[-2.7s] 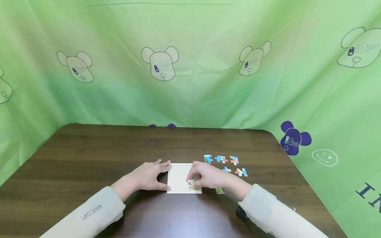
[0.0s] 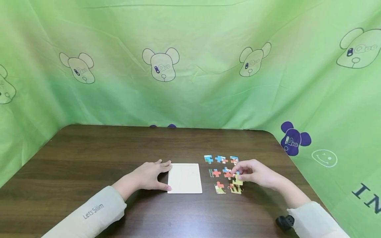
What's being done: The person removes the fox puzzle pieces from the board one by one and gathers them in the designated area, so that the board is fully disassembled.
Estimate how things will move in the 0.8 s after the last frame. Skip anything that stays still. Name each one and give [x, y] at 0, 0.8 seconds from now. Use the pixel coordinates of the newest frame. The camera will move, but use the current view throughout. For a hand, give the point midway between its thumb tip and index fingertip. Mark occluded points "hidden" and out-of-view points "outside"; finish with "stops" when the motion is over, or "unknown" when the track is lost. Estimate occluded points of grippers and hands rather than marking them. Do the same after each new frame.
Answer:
yellow-green corner puzzle piece: [238, 180] [250, 187]
right hand: [245, 176] [256, 183]

